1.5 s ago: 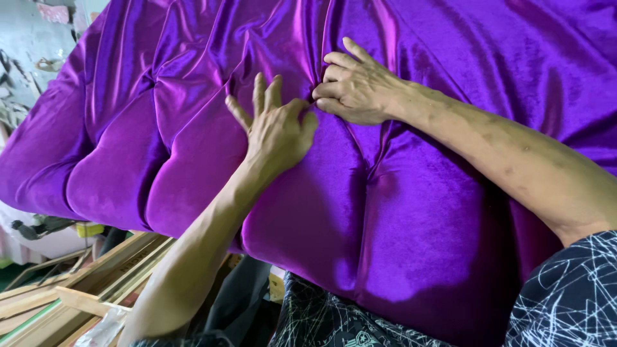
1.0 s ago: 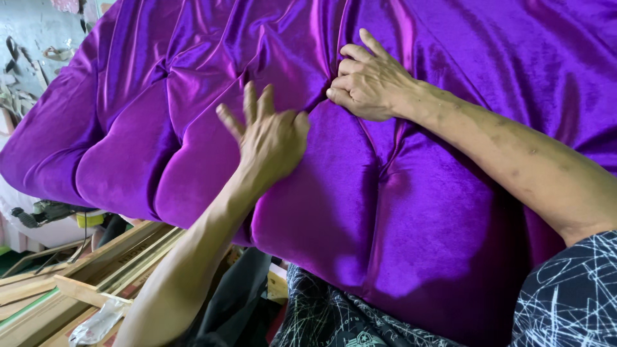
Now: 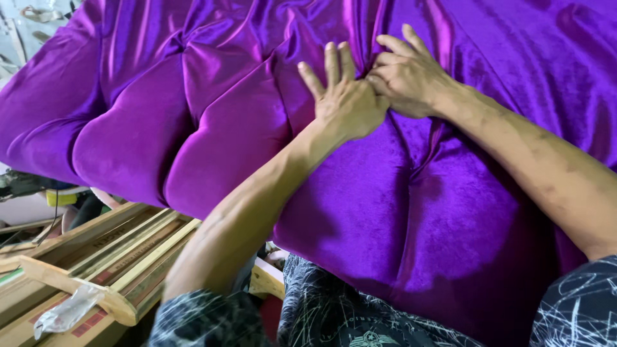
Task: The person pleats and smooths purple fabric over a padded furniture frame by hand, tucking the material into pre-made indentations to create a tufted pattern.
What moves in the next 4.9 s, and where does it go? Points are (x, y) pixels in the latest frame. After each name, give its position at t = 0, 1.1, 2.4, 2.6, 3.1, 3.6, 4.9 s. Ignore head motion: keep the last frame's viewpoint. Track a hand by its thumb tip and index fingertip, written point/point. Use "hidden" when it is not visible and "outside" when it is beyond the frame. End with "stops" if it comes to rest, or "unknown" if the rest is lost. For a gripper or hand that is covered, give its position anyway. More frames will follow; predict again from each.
purple velvet fabric: (337, 140) (271, 123) (308, 139) (355, 161) (425, 146) (464, 154) (476, 160)
left hand: (381, 96)/(371, 87) (263, 88)/(291, 103) (279, 80)/(305, 75) (349, 146)/(368, 139) (386, 181)/(398, 154) (412, 198)/(409, 172) (477, 163)/(453, 157)
right hand: (371, 79)/(374, 85) (277, 154)/(290, 136) (349, 164)/(369, 136) (418, 232)/(427, 200) (500, 107)/(504, 98) (547, 40)/(553, 33) (480, 131)/(465, 125)

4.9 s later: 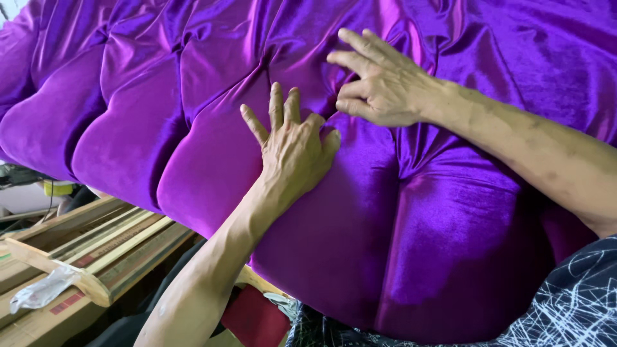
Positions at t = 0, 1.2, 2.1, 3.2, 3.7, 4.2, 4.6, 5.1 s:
purple velvet fabric: (342, 135) (345, 136) (343, 139) (353, 146) (344, 133) (339, 139) (340, 135) (323, 121)
left hand: (333, 136)/(323, 132) (314, 138)/(311, 149) (385, 88)/(369, 84) (381, 119)/(399, 131) (375, 98)/(388, 105) (396, 122)/(388, 121) (369, 95)/(382, 104) outside
right hand: (341, 107)/(340, 103) (364, 76)/(366, 80) (375, 35)/(373, 37) (390, 146)/(405, 147) (403, 144)/(413, 156) (408, 145)/(417, 160) (405, 164)/(416, 182) (368, 111)/(384, 135)

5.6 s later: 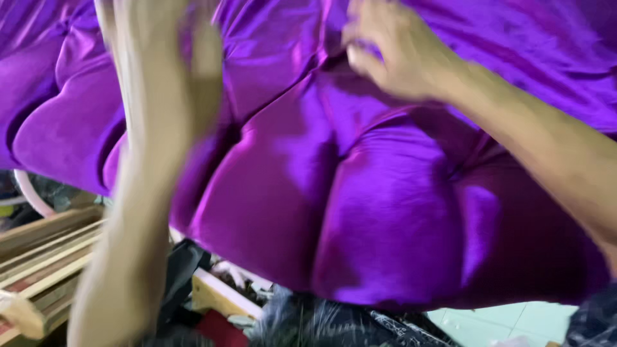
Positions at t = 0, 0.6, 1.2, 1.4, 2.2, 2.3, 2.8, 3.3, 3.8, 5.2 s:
purple velvet fabric: (333, 135) (385, 158) (384, 133) (387, 126) (392, 128) (394, 130) (352, 137) (306, 146) (309, 137) (299, 129)
left hand: (199, 18)/outside (377, 162)/(362, 144) (390, 149)/(365, 148) (405, 143)/(374, 136) (364, 157)/(349, 166) (359, 160)/(346, 174) (305, 136)/(327, 153) (315, 119)/(341, 136) (317, 93)/(332, 103) (313, 92)/(319, 98)
right hand: (354, 53)/(345, 45) (379, 147)/(364, 136) (395, 107)/(389, 104) (404, 92)/(400, 97) (406, 88)/(400, 102) (404, 89)/(394, 98) (393, 124)/(400, 129) (325, 160)/(339, 147) (323, 137)/(333, 135) (338, 143)/(341, 149)

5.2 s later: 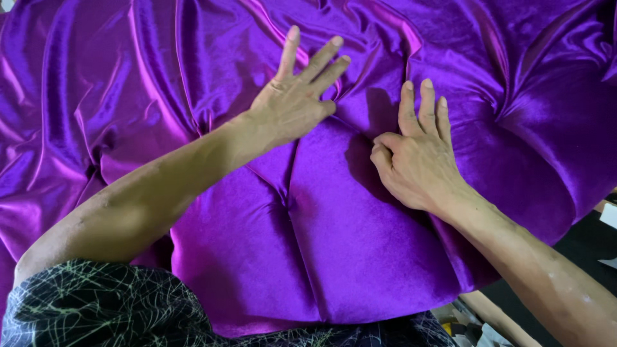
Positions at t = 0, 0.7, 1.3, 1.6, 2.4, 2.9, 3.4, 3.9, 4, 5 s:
purple velvet fabric: (318, 154) (316, 167) (326, 153) (323, 162) (317, 155) (325, 158) (319, 156) (360, 151) (376, 141) (472, 101)
left hand: (304, 109)/(313, 112) (336, 132)/(361, 132) (303, 100)/(303, 100) (341, 119)/(349, 124) (301, 116)/(329, 116) (327, 122)/(344, 130) (287, 101)/(305, 99) (326, 90)/(355, 82) (356, 111)/(391, 103) (443, 129)/(458, 126)
right hand: (377, 151)/(376, 152) (382, 148)/(378, 150) (376, 144)/(370, 144) (368, 140)/(362, 140) (374, 152)/(370, 142) (383, 170)/(389, 152) (387, 172)/(386, 157) (407, 99)/(398, 95) (410, 116)/(395, 112) outside

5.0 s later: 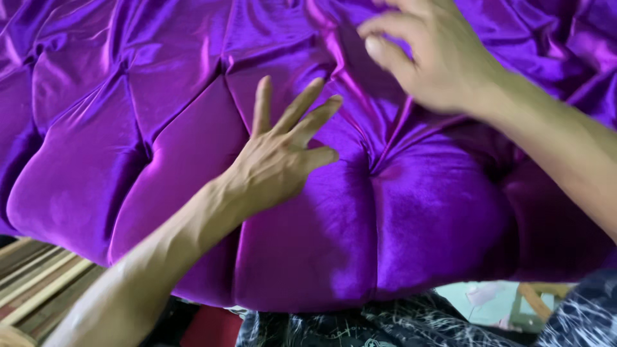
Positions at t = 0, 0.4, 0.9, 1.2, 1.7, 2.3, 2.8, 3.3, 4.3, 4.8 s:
purple velvet fabric: (342, 140) (331, 158) (317, 151) (322, 150) (320, 145) (310, 142) (295, 134) (297, 152) (210, 133) (252, 177)
left hand: (313, 156)/(327, 159) (343, 112)/(366, 136) (342, 108)/(366, 122) (330, 91)/(355, 107) (317, 69)/(343, 87) (343, 91)/(346, 93) (305, 28)/(337, 39) (317, 132)/(300, 123) (23, 2)/outside outside
right hand: (370, 45)/(362, 30) (360, 185)/(370, 161) (352, 158)/(372, 155) (359, 157)/(369, 158) (358, 150)/(370, 155) (338, 115)/(344, 114) (348, 51)/(369, 61) (333, 117)/(329, 101) (220, 86)/(227, 49) (392, 1)/(465, 43)

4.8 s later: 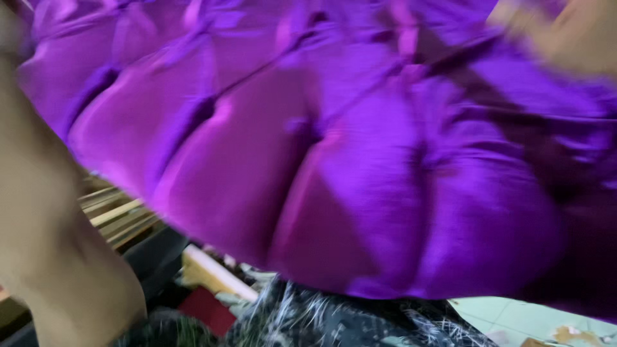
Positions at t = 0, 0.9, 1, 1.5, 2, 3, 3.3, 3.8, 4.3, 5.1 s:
purple velvet fabric: (342, 135) (492, 149) (489, 149) (495, 135) (497, 132) (492, 117) (484, 123) (483, 124) (492, 120) (452, 138)
left hand: (113, 97)/(102, 29) (488, 175)/(464, 141) (491, 168)/(459, 137) (497, 145)/(472, 142) (506, 145)/(482, 135) (528, 122)/(490, 140) (480, 158)/(452, 169) (544, 118)/(504, 114) (511, 141)/(483, 153) (447, 180)/(424, 182)
right hand: (492, 4)/(558, 53) (503, 129)/(471, 132) (505, 124)/(477, 132) (513, 118)/(490, 121) (505, 120)/(483, 114) (519, 95)/(496, 99) (515, 95)/(497, 100) (512, 94)/(494, 98) (512, 91)/(492, 95) (497, 99)/(489, 95)

